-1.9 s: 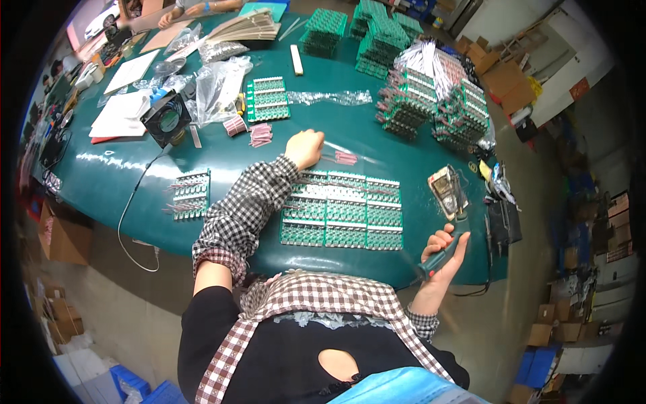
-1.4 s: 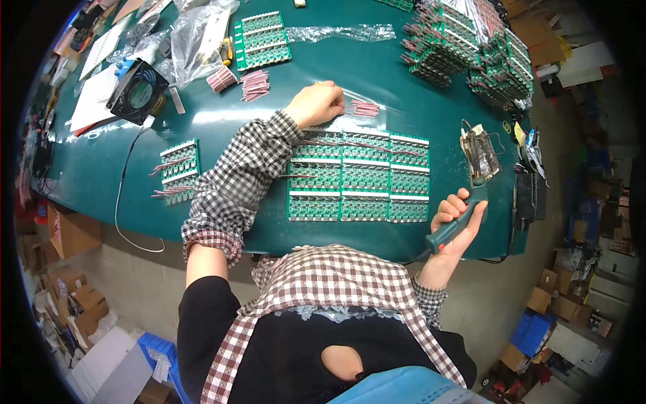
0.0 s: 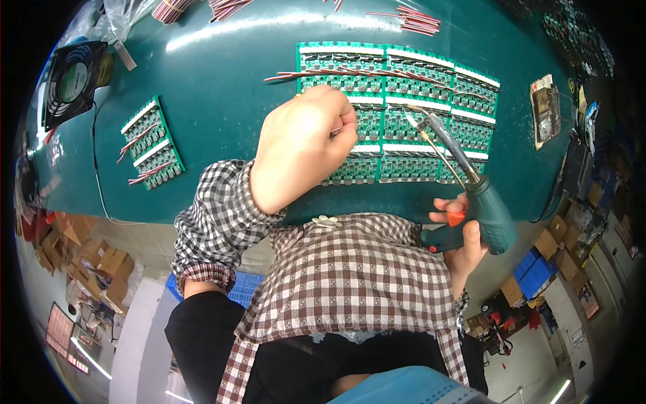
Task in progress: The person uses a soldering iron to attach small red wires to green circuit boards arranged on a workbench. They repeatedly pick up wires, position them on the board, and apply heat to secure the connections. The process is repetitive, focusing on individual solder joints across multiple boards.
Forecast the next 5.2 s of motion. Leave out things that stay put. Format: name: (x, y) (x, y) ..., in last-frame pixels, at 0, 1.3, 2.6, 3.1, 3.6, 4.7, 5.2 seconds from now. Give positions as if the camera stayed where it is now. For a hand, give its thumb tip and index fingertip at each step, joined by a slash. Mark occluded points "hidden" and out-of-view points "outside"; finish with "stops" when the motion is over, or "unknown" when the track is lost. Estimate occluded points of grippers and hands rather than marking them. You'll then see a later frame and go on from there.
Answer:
green soldering gun: (477, 192) (450, 200) stops
right hand: (471, 224)/(463, 192) (426, 233)/(443, 200) (426, 232)/(450, 197) (422, 233)/(449, 197) (421, 231)/(440, 203) (421, 230)/(443, 200) (423, 231)/(440, 206)

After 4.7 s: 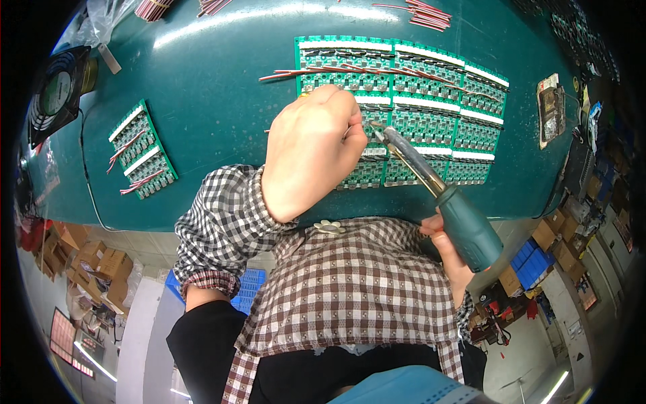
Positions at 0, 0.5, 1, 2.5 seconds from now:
right hand: (425, 235)/(448, 203) (427, 236)/(444, 210) (428, 235)/(438, 217) (425, 234)/(445, 205)

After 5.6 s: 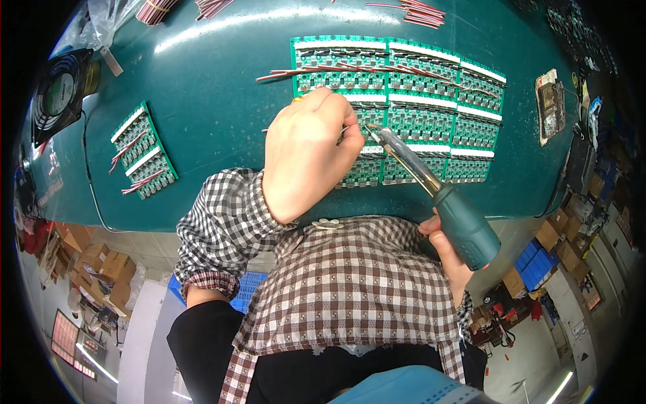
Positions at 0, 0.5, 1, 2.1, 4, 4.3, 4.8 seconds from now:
green soldering gun: (448, 200) (447, 199) (446, 198) (561, 229) (519, 166) (523, 171) (521, 175)
short red and white wire: hidden hidden hidden hidden (380, 4) (352, 16) (360, 18)
left hand: (345, 125)/(343, 124) (345, 123)/(343, 123) (347, 124)/(345, 123) (343, 128)/(340, 121) (357, 19)/(356, 6) (342, 21)/(333, 12) (349, 22)/(339, 18)
right hand: (422, 236)/(443, 204) (429, 232)/(440, 202) (421, 234)/(440, 208) (552, 239)/(547, 219) (520, 190)/(497, 169) (520, 195)/(500, 173) (520, 204)/(498, 179)

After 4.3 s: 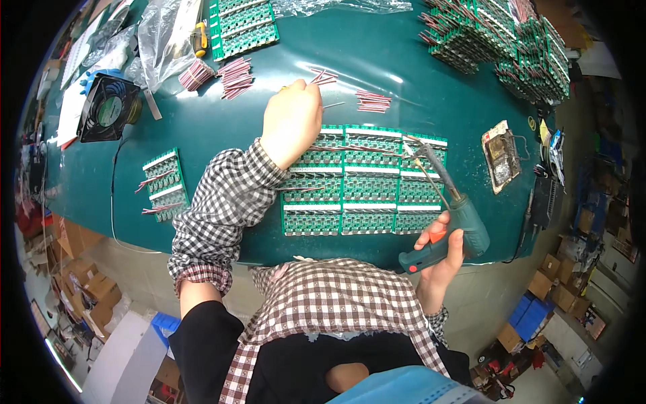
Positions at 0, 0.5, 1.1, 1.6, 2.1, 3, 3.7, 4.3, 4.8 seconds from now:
green soldering gun: (461, 210) (459, 214) (447, 233) (430, 236) (419, 239) (411, 237) stops
short red and white wire: (330, 105) (331, 111) (318, 189) (326, 189) stops
left hand: (323, 108)/(317, 101) (325, 113)/(319, 109) (324, 184)/(322, 181) stops
right hand: (459, 229)/(443, 215) (458, 236)/(441, 220) (444, 259)/(432, 238) (422, 261)/(416, 243) (406, 264)/(409, 245) (397, 260)/(402, 245) stops

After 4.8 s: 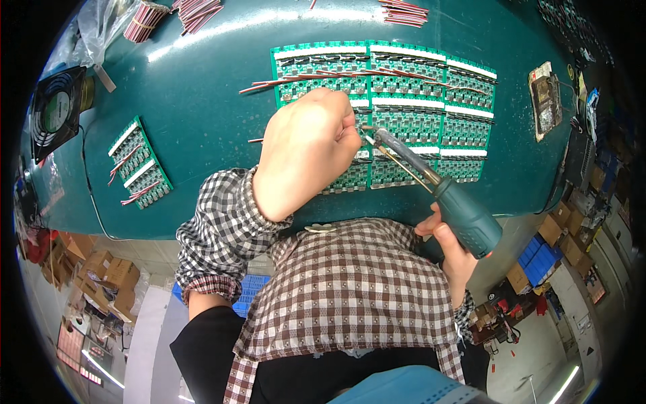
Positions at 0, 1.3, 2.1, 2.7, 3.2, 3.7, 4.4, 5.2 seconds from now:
green soldering gun: (450, 194) (581, 237) (476, 198) (458, 193) (454, 192) (459, 195) (455, 194) (452, 194)
right hand: (432, 225)/(438, 201) (568, 245)/(568, 229) (467, 231)/(457, 206) (444, 228)/(443, 202) (439, 227)/(440, 202) (443, 229)/(444, 202) (439, 228)/(441, 203) (437, 227)/(440, 202)

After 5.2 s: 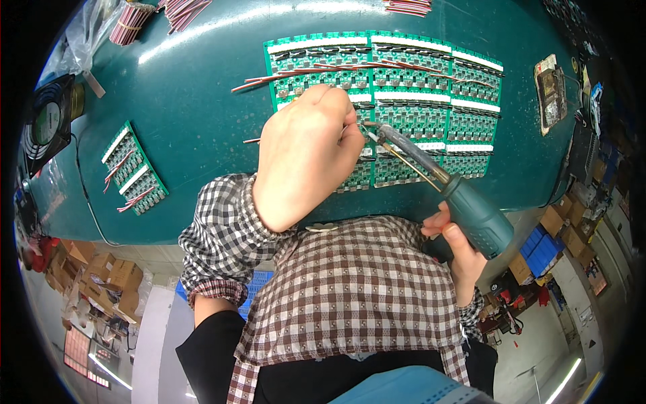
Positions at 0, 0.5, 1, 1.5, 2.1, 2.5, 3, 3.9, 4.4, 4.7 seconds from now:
right hand: (442, 227)/(445, 200) (451, 232)/(450, 204) (442, 232)/(447, 208) (438, 232)/(443, 210) (435, 230)/(441, 210) (434, 230)/(440, 211) (438, 232)/(445, 211) (435, 233)/(440, 216) (437, 230)/(441, 206) (433, 231)/(438, 214)

